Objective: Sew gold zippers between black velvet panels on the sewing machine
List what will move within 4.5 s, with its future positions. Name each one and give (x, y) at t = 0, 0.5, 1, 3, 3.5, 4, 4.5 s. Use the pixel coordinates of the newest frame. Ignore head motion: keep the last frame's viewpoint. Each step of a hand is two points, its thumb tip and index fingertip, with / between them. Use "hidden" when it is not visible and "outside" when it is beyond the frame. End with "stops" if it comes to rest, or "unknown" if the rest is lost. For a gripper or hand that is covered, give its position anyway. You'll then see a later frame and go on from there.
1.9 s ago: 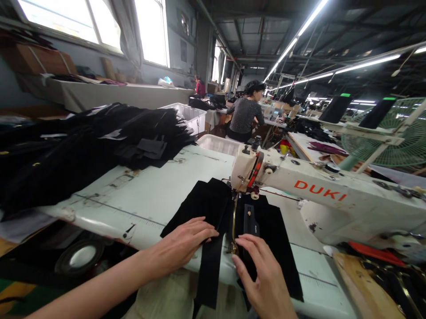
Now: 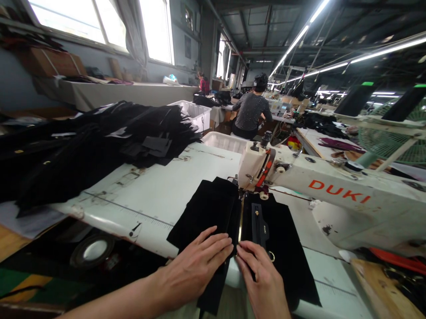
black velvet panels with gold zipper: (240, 232) (241, 233) (240, 234) (239, 210) (240, 200) (241, 195) (242, 196)
left hand: (213, 261)/(236, 249) (212, 263)/(237, 253) (214, 277)/(241, 257) (225, 240)/(244, 222) (232, 229)/(246, 210) (235, 218)/(243, 202) (234, 217)/(244, 202)
right hand: (242, 256)/(236, 248) (239, 252)/(235, 258) (241, 256)/(240, 245) (243, 226)/(236, 223) (245, 211)/(237, 209) (246, 204)/(245, 197) (249, 197)/(244, 198)

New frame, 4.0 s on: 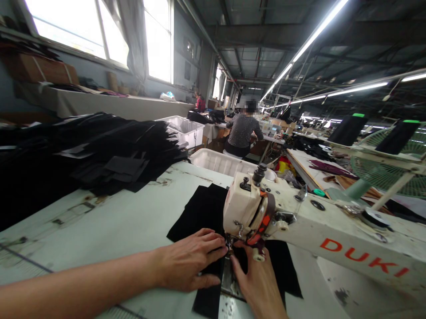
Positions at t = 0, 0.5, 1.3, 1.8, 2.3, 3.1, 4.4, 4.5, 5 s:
black velvet panels with gold zipper: (230, 241) (230, 241) (229, 238) (230, 235) (230, 233) (229, 235) outside outside outside
left hand: (219, 285)/(232, 255) (218, 285)/(232, 254) (216, 281)/(229, 254) (218, 281)/(231, 250) (219, 276)/(232, 249) (218, 242)/(230, 233) outside/(128, 294) outside/(130, 307) outside
right hand: (236, 253)/(235, 242) (239, 241)/(234, 241) (243, 262)/(229, 250) (242, 257)/(229, 245) (257, 243)/(246, 236) (245, 256)/(244, 247) outside outside outside

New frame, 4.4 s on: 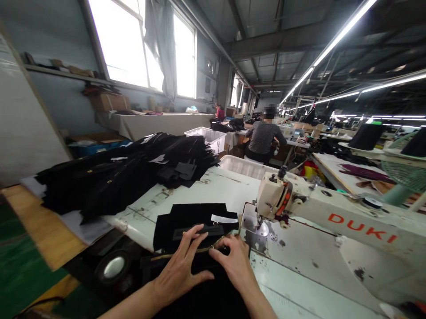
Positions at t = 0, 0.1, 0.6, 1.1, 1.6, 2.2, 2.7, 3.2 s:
black velvet panels with gold zipper: (200, 250) (199, 256) (210, 273) (213, 288) (215, 291) (219, 289) stops
left hand: (206, 272)/(207, 236) (207, 271)/(210, 242) (213, 280)/(224, 268) (200, 289)/(213, 287) (222, 312)/(225, 285) (244, 308)/(244, 285) (249, 318)/(239, 301) (238, 301)/(238, 293)
right hand: (212, 251)/(213, 253) (213, 256)/(213, 261) (219, 283)/(222, 273) (217, 296)/(214, 297) (232, 298)/(240, 308) (244, 304)/(241, 303) (248, 311)/(252, 311) (256, 314)/(258, 303)

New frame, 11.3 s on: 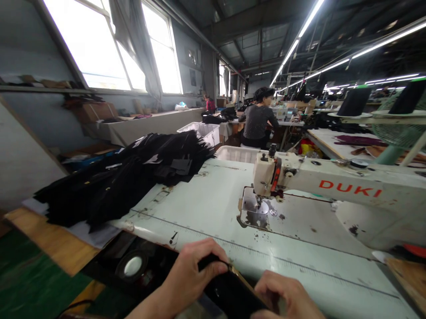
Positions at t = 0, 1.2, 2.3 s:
black velvet panels with gold zipper: (230, 292) (235, 285) (237, 294)
left hand: (224, 260)/(222, 267) (211, 231)/(206, 231) (208, 234)/(204, 234)
right hand: (250, 315)/(259, 310) (273, 292)/(268, 295) (270, 308)/(272, 300)

